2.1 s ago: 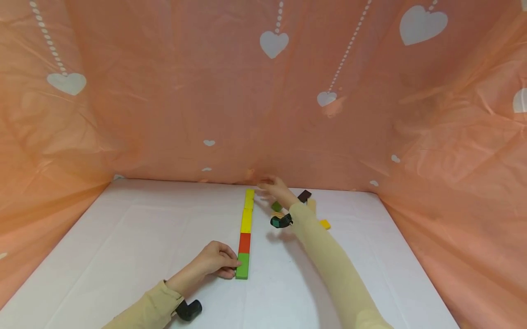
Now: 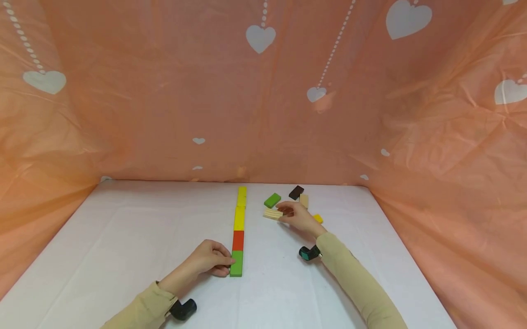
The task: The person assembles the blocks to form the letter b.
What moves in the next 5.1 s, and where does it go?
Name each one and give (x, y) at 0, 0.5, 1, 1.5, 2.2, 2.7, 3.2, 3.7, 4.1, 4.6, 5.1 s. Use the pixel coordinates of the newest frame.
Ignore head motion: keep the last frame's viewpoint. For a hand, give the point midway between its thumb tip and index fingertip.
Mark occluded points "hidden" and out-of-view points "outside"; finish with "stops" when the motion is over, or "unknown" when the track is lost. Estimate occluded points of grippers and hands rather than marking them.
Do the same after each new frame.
striped wooden block: (273, 214) (272, 214) (273, 215) (272, 216) (263, 217) (256, 223) stops
right hand: (274, 213) (272, 214) (272, 216) (272, 215) (263, 216) (256, 222) stops

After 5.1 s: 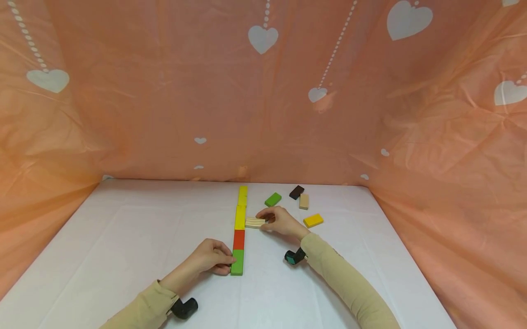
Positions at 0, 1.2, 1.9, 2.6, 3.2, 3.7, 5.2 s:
golden yellow block: (313, 220) (313, 220) (313, 220) (313, 220) (313, 220) (312, 220) (287, 218)
right hand: (254, 223) (277, 211) (303, 212) (309, 218) (306, 221) (306, 222) (279, 221)

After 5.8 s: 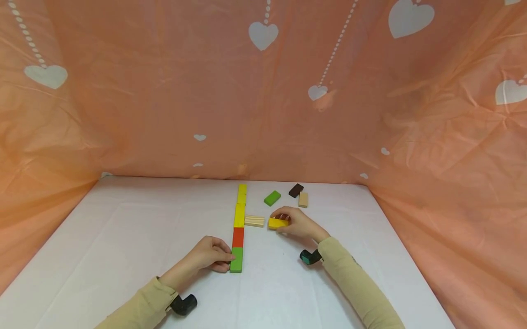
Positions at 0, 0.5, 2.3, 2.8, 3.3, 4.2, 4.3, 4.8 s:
right hand: (270, 225) (268, 224) (271, 223) (271, 222) (272, 224) (274, 211) (275, 206) (275, 194)

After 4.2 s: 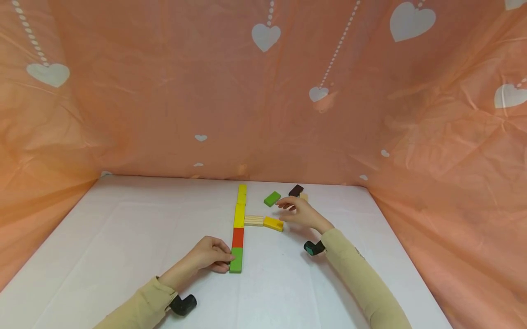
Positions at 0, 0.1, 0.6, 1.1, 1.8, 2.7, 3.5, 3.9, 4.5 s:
green block: (272, 198) (272, 198) (272, 198) (272, 198) (271, 199) (272, 202) (280, 199) (287, 205) hidden
right hand: (275, 211) (276, 206) (276, 194) (271, 196) (267, 198) (268, 203) (273, 197) (281, 202) unknown

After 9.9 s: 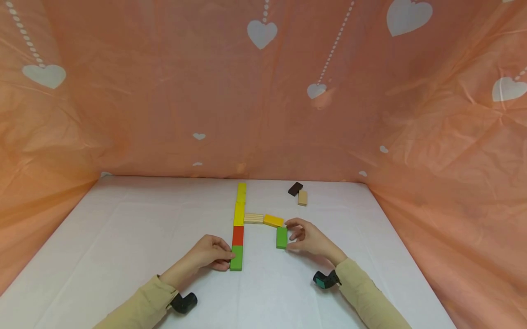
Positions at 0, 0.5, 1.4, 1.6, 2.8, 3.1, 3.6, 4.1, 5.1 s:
right hand: (283, 235) (293, 210) (299, 194) (298, 195) (300, 198) (301, 198) (301, 199) (300, 202) (297, 201)

